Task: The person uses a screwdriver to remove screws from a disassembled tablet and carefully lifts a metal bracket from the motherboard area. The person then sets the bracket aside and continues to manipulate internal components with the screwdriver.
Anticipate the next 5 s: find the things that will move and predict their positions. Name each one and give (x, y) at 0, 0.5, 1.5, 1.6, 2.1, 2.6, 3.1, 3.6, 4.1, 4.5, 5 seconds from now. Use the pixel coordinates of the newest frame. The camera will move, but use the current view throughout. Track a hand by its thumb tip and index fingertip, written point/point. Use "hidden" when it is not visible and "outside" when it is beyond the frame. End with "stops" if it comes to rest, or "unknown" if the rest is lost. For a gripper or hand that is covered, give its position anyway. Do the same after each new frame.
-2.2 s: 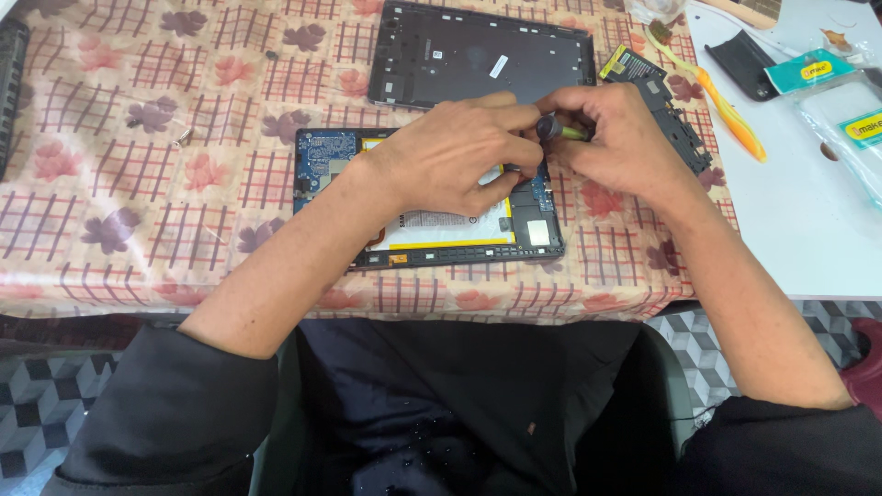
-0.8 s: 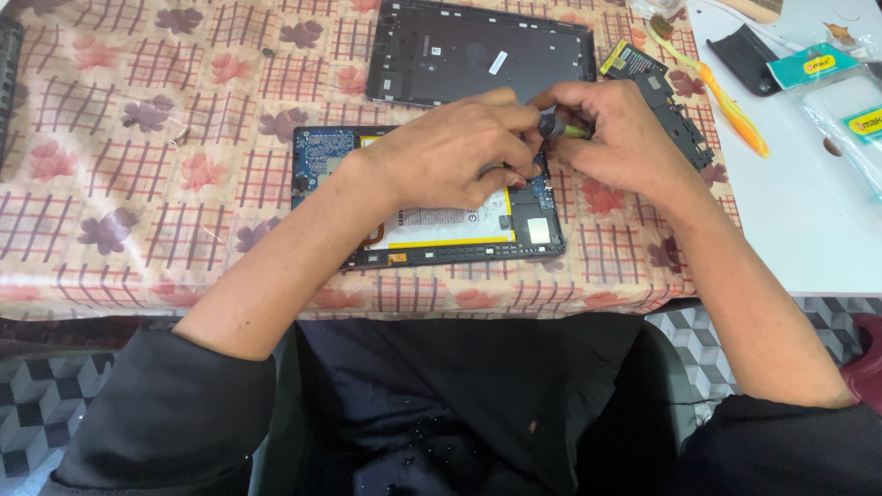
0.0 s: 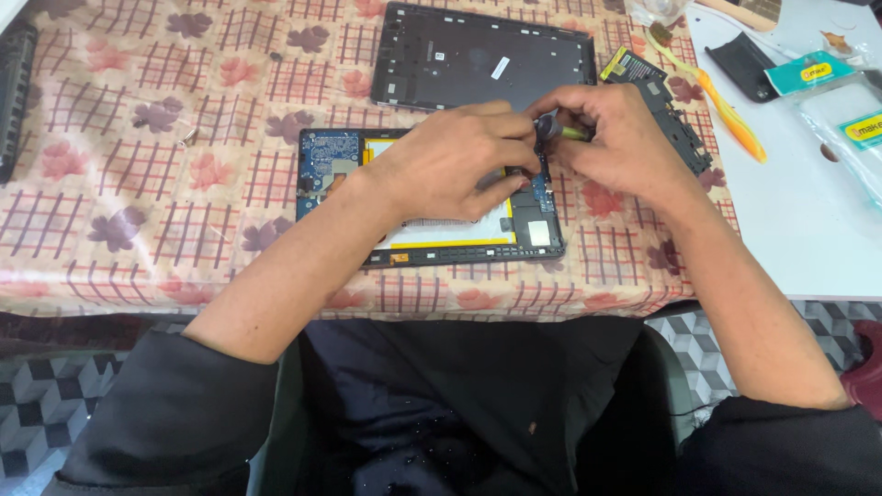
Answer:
green and black screwdriver: (568, 132) (568, 121) (554, 140) (554, 141) (554, 141) (558, 140) (559, 140) (560, 142) (560, 140) (567, 119) (575, 101)
left hand: (517, 188)/(526, 173) (500, 180)/(510, 165) (504, 178)/(515, 161) (505, 177)/(516, 161) (505, 178)/(517, 160) (508, 175)/(518, 157) (507, 173)/(517, 161) (508, 175)/(517, 161) (510, 175)/(517, 159) (526, 181)/(533, 163) (526, 183)/(525, 172)
right hand: (561, 149)/(537, 116) (543, 142)/(532, 132) (529, 174)/(536, 163) (528, 174)/(536, 165) (530, 176)/(535, 164) (532, 174)/(531, 159) (531, 173)/(535, 162) (533, 172)/(533, 161) (535, 174)/(530, 160) (559, 152)/(546, 136) (568, 120)/(552, 112)

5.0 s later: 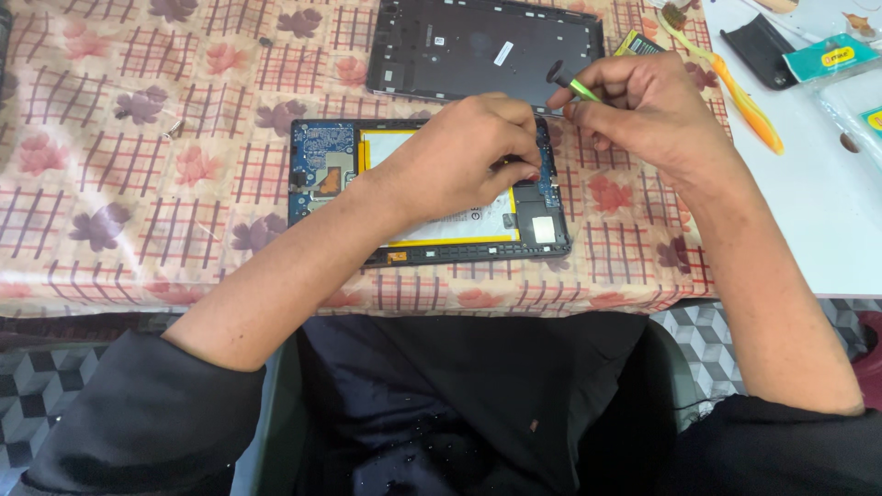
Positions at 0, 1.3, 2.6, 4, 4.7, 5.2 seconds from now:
green and black screwdriver: (582, 91) (572, 104) (624, 51) (637, 75) (580, 90) (582, 85)
black motherboard cover bracket: (690, 120) (690, 120) hidden (629, 185) (554, 206) (590, 61)
left hand: (530, 177)/(529, 166) (507, 177)/(540, 161) (512, 182)/(528, 174) (524, 154)/(565, 79) (524, 152)/(552, 68) (506, 93)/(501, 77)
right hand: (574, 111)/(558, 102) (557, 118)/(551, 114) (608, 65)/(600, 59) (612, 123)/(592, 99) (537, 146)/(546, 118) (593, 70)/(622, 39)

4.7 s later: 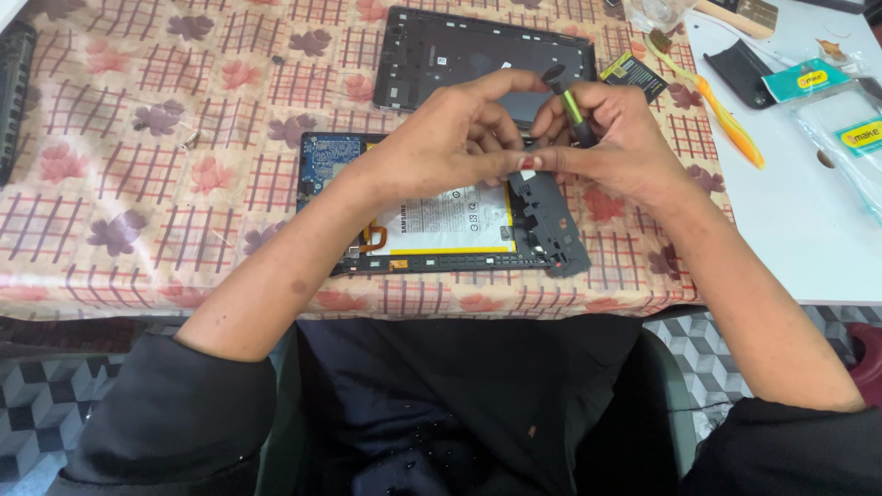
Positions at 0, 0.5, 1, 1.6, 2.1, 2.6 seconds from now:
green and black screwdriver: (571, 106) (572, 102) (574, 98) (553, 124) (561, 135) (560, 136)
black motherboard cover bracket: (547, 214) (578, 81) (556, 168) (540, 202) (535, 200) (531, 198)
left hand: (519, 163)/(545, 86) (502, 109)/(497, 94) (480, 121)/(476, 116) (478, 128)/(479, 122) (480, 131)/(476, 126) (531, 240)/(548, 82)
right hand: (532, 158)/(540, 132) (582, 89)/(609, 60) (547, 142)/(549, 105) (523, 163)/(517, 145) (547, 171)/(521, 151) (545, 169)/(524, 151)

